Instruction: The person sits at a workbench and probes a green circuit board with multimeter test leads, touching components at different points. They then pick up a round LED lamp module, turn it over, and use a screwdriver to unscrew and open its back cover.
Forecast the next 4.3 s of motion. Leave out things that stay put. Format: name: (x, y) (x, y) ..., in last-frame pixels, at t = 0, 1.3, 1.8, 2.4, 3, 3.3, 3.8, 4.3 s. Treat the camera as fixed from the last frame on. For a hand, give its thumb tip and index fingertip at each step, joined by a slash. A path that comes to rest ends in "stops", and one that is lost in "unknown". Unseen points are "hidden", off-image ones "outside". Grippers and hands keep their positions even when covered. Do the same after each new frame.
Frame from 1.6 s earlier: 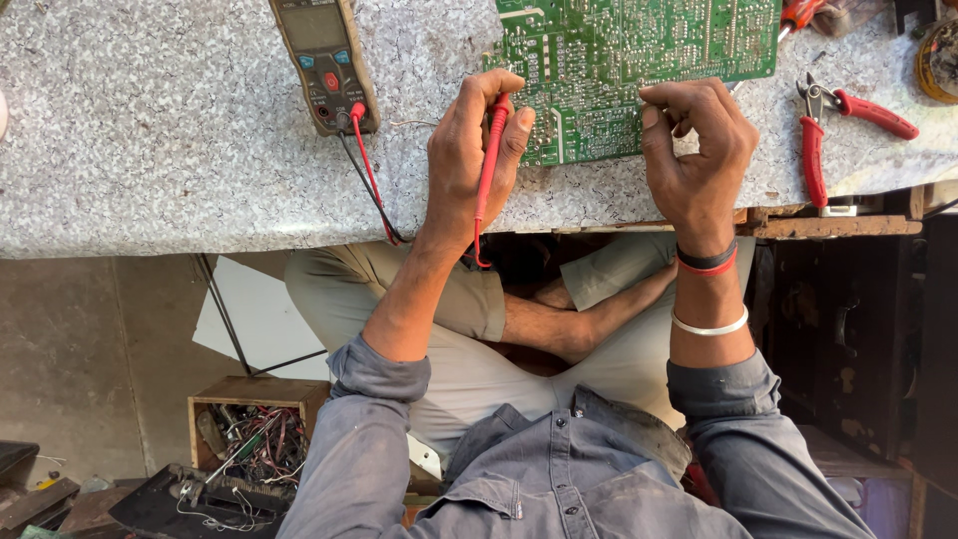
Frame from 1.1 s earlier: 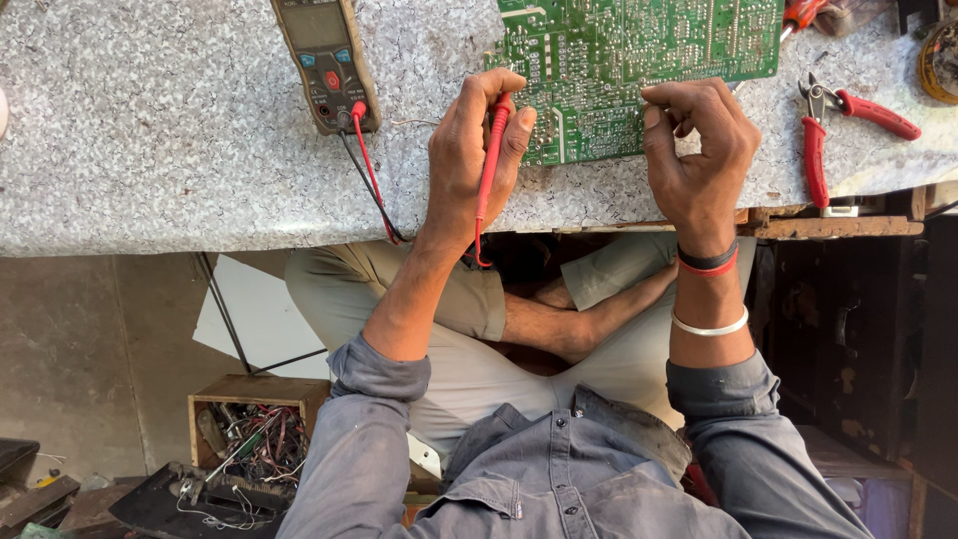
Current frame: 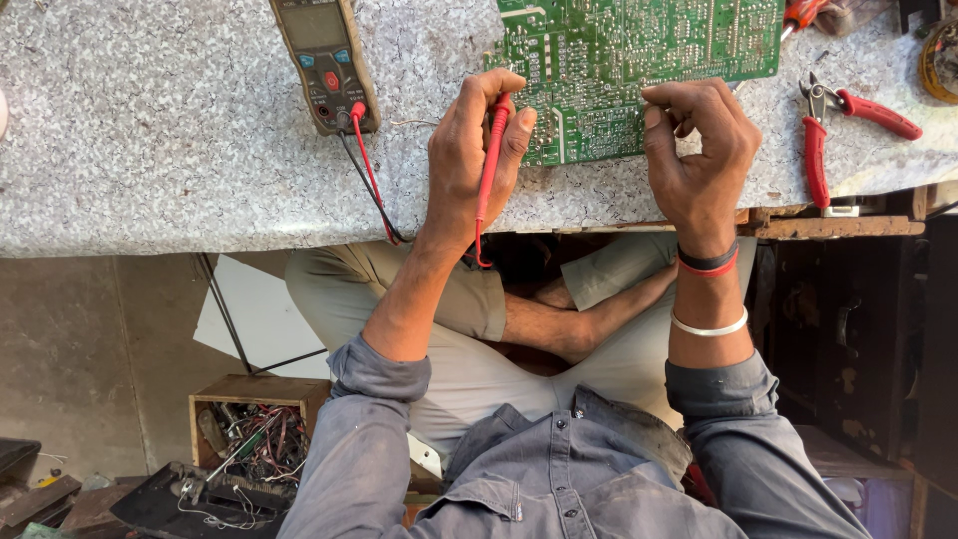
right hand: (655, 106)/(652, 95) (653, 105)/(650, 97) (631, 118)/(632, 101) (621, 121)/(611, 108) (619, 125)/(616, 112) stops

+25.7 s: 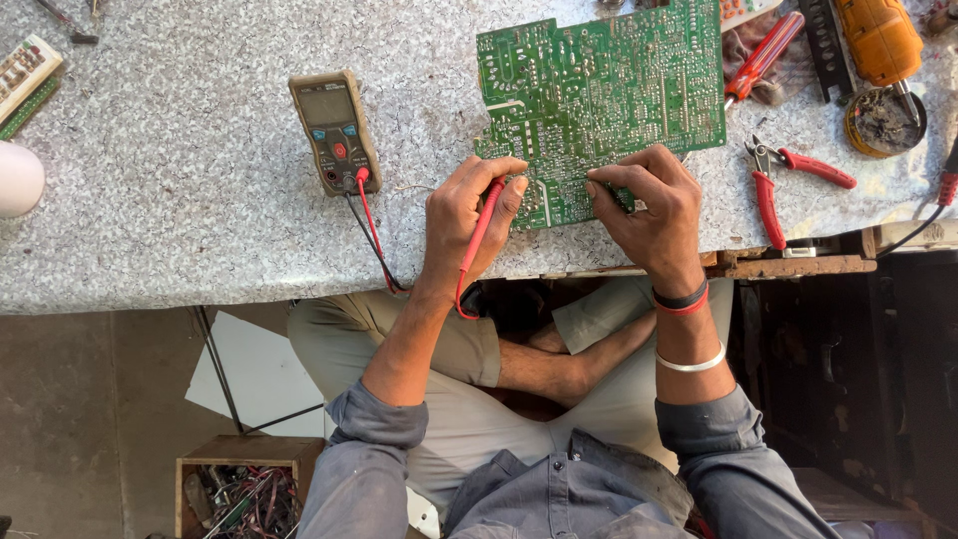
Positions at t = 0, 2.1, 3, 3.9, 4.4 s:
red multimeter test probe: (481, 226) (481, 224) (484, 215) (481, 198) (488, 195)
left hand: (527, 182)/(520, 166) (528, 181)/(521, 164) (526, 175)/(512, 144) (468, 167)/(429, 103) (479, 177)/(474, 118)
right hand: (592, 186)/(596, 172) (592, 184)/(596, 171) (592, 182)/(597, 168) (557, 28)/(557, 27) (514, 29)/(521, 30)

